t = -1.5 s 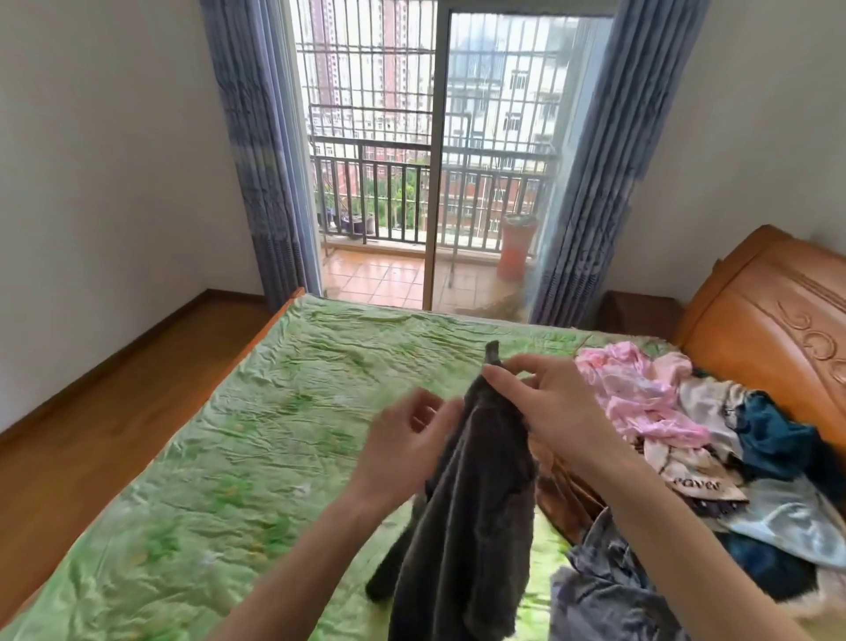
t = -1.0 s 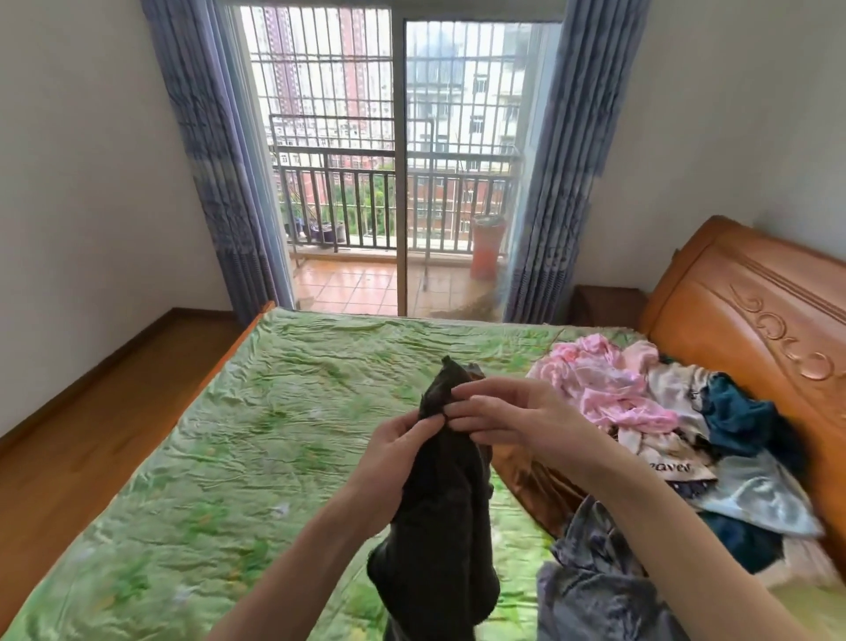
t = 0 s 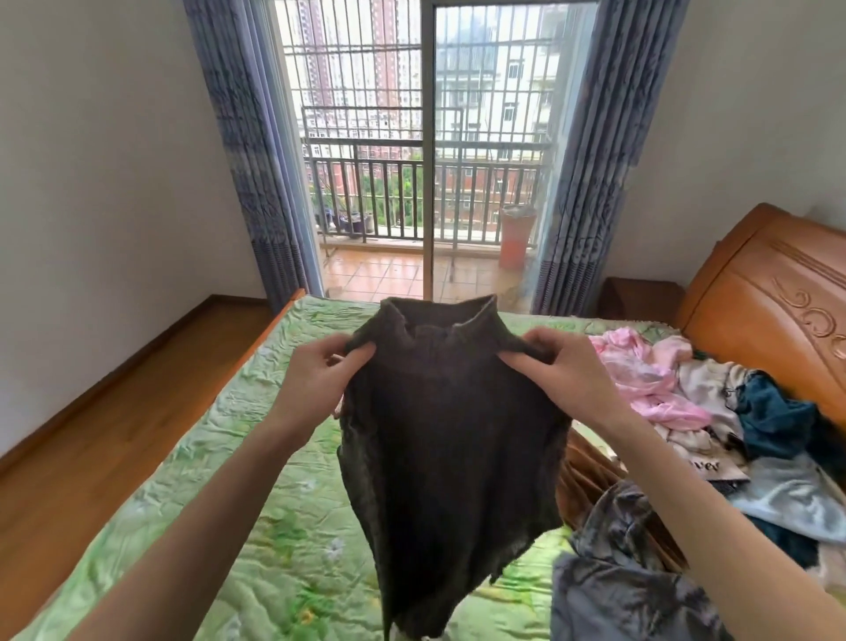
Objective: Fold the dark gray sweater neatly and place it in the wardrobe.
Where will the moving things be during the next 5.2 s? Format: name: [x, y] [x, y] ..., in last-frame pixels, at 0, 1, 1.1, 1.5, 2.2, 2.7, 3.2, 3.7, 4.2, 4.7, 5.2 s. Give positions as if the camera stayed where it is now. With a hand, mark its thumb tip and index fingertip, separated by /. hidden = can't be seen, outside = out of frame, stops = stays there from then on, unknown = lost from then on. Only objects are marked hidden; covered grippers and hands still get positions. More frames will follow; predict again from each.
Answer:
dark gray knit sweater: [447, 449] [361, 429] [346, 420] [347, 392] [275, 498] [330, 538] [376, 504] [393, 522] [399, 525] [398, 544] [386, 544]
left hand: [370, 344]/[379, 348] [289, 351]/[284, 343] [280, 344]/[276, 335] [273, 326]/[251, 332] [200, 421]/[191, 440] [293, 429]/[278, 450] [337, 418]/[339, 418] [375, 495]/[377, 482] [390, 520]/[387, 492] [396, 526]/[394, 504] [434, 531]/[417, 507]
right hand: [503, 351]/[505, 356] [454, 327]/[466, 330] [443, 321]/[461, 323] [435, 326]/[465, 337] [392, 464]/[417, 489] [421, 441]/[442, 463] [447, 424]/[457, 429] [427, 508]/[440, 496] [426, 513]/[444, 494] [445, 508]/[447, 493] [479, 536]/[481, 520]

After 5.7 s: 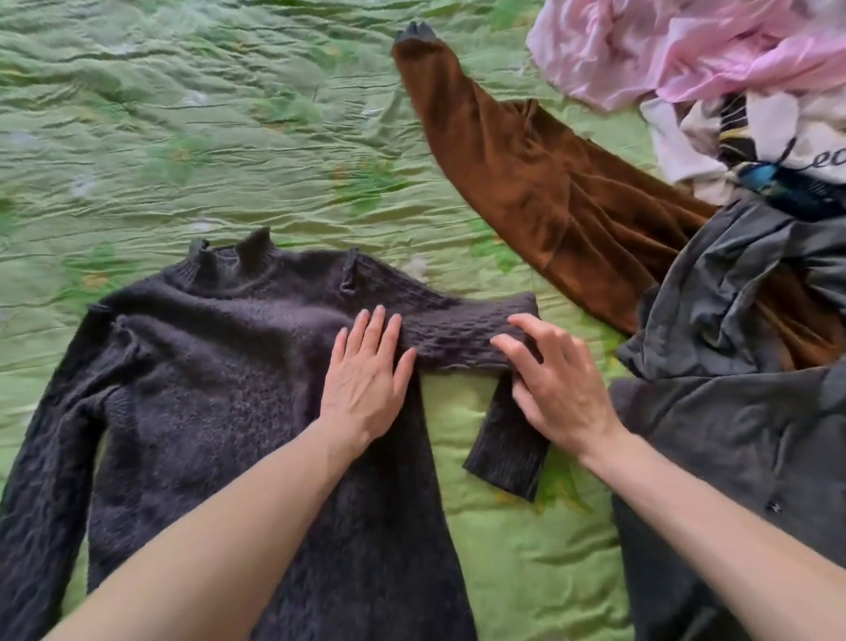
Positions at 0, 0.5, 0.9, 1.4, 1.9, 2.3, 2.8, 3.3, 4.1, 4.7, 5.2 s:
dark gray knit sweater: [258, 456] [263, 430] [265, 431] [289, 426] [291, 423] [287, 427] [259, 453] [255, 462] [264, 456] [247, 467] [219, 470]
left hand: [411, 351]/[393, 313] [420, 374]/[406, 320] [402, 391]/[416, 328] [475, 389]/[474, 340] [492, 384]/[482, 330] [496, 395]/[482, 338] [427, 329]/[431, 338] [160, 348]/[176, 355] [110, 386]/[103, 394] [50, 370]/[53, 375] [7, 455]/[7, 459]
right hand: [525, 377]/[506, 335] [648, 331]/[636, 291] [682, 366]/[699, 304] [693, 384]/[678, 352] [765, 306]/[786, 305] [742, 302]/[751, 312] [406, 359]/[408, 358] [345, 390]/[343, 359] [320, 379]/[326, 330] [280, 375]/[286, 323] [94, 429]/[110, 369]

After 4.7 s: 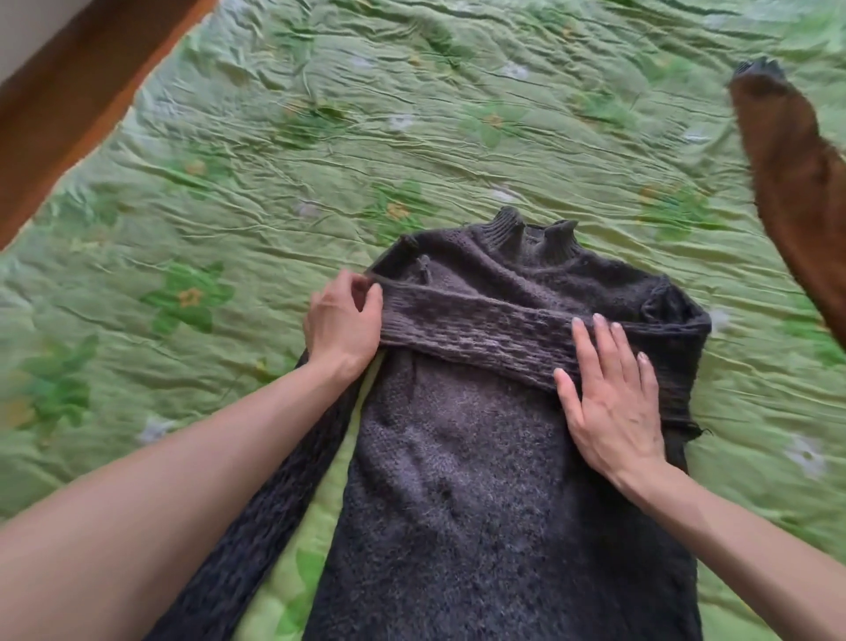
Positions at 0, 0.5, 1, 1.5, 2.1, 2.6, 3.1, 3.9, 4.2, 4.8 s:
dark gray knit sweater: [509, 449] [513, 447] [532, 433] [514, 424] [498, 429] [524, 438] [521, 443] [502, 443] [501, 442] [494, 457]
left hand: [374, 283]/[364, 286] [310, 340]/[309, 343] [205, 388]/[209, 390] [119, 412]/[72, 430] [49, 391]/[52, 406] [290, 279]/[318, 289] [341, 314]/[360, 277] [406, 263]/[387, 259] [448, 301]/[439, 274] [462, 355]/[462, 307]
right hand: [564, 375]/[582, 325] [392, 351]/[406, 300] [378, 361]/[389, 299] [370, 367]/[379, 312] [373, 366]/[374, 311] [305, 343]/[326, 260] [675, 234]/[674, 266] [669, 362]/[693, 359] [595, 363]/[611, 322] [576, 375]/[585, 325]

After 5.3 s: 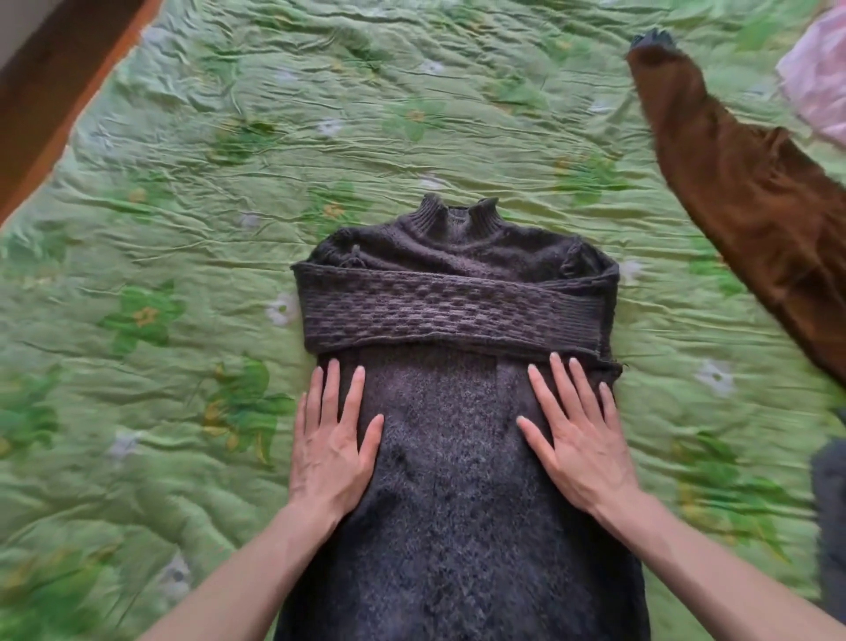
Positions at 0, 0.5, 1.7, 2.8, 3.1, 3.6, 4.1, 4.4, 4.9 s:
dark gray knit sweater: [460, 436] [465, 458] [466, 454] [464, 467] [464, 468] [470, 419] [464, 388] [461, 389] [454, 389]
left hand: [374, 419]/[353, 372] [347, 483]/[304, 453] outside outside outside [284, 472]/[278, 488] [292, 348]/[300, 371] [330, 404]/[311, 382] [302, 471]/[281, 491]
right hand: [527, 420]/[539, 370] [545, 450]/[564, 401] outside outside outside [701, 490]/[681, 482] [639, 374]/[633, 395] [607, 422]/[619, 394] [658, 508]/[662, 527]

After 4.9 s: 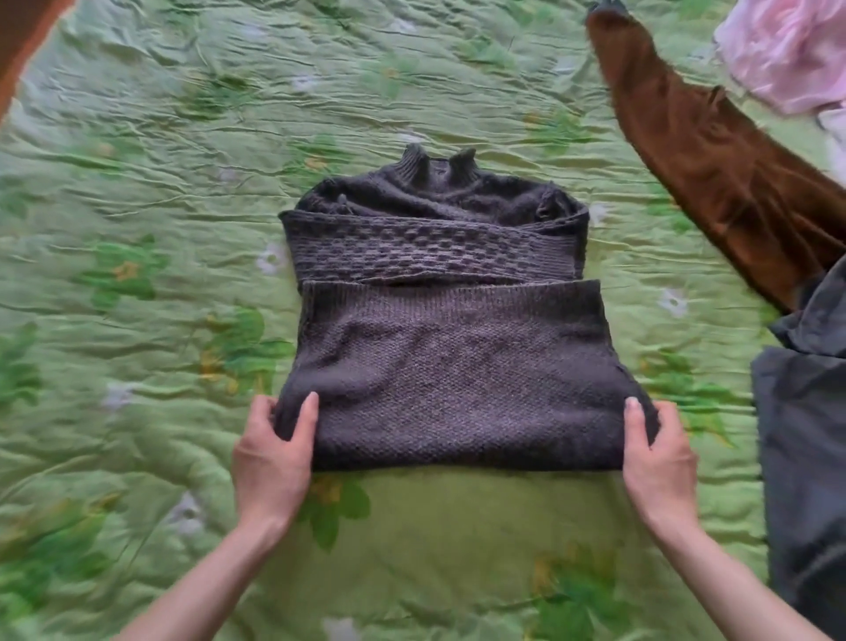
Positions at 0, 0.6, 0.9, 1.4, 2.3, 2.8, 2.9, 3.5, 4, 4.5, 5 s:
dark gray knit sweater: [447, 324] [451, 331] [453, 331] [452, 330] [452, 323] [452, 344] [451, 348] [456, 346] [452, 353] [448, 371] [454, 381]
left hand: [310, 399]/[291, 419] [314, 336]/[307, 345] [299, 340]/[278, 338] [377, 338]/[363, 304] [333, 218]/[348, 211] [411, 253]/[375, 215] [418, 259]/[384, 208] [400, 341]/[401, 292] [310, 487]/[330, 411] [225, 492]/[276, 434] [245, 458]/[268, 433]
right hand: [631, 407]/[635, 425] [583, 304]/[596, 305] [593, 303]/[601, 311] [541, 313]/[549, 277] [553, 238]/[545, 223] [485, 241]/[501, 221] [475, 261]/[497, 219] [535, 307]/[540, 266] [566, 490]/[560, 403] [649, 490]/[598, 459] [635, 492]/[620, 470]

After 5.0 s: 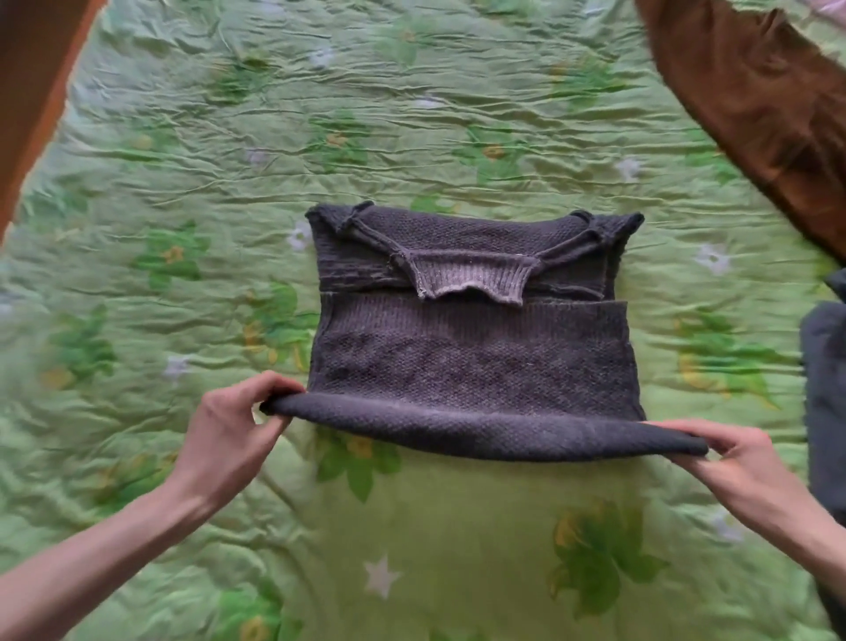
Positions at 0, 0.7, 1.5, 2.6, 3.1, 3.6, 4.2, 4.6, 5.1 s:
dark gray knit sweater: [473, 344] [470, 253] [466, 263] [467, 269] [421, 231] [371, 248] [371, 254] [380, 256] [382, 261]
left hand: [284, 417]/[302, 394] [289, 189]/[293, 202] [436, 247]/[423, 206] [494, 280]/[488, 232] [452, 182]/[455, 186] [343, 245]/[337, 221] [350, 242]/[337, 200] [354, 241]/[329, 197] [350, 240]/[363, 265]
right hand: [660, 450]/[642, 427] [647, 187]/[656, 205] [476, 236]/[490, 209] [574, 231]/[594, 246] [489, 156]/[498, 170] [407, 202]/[391, 191] [373, 236]/[368, 202] [399, 219]/[421, 186] [404, 249]/[437, 231]

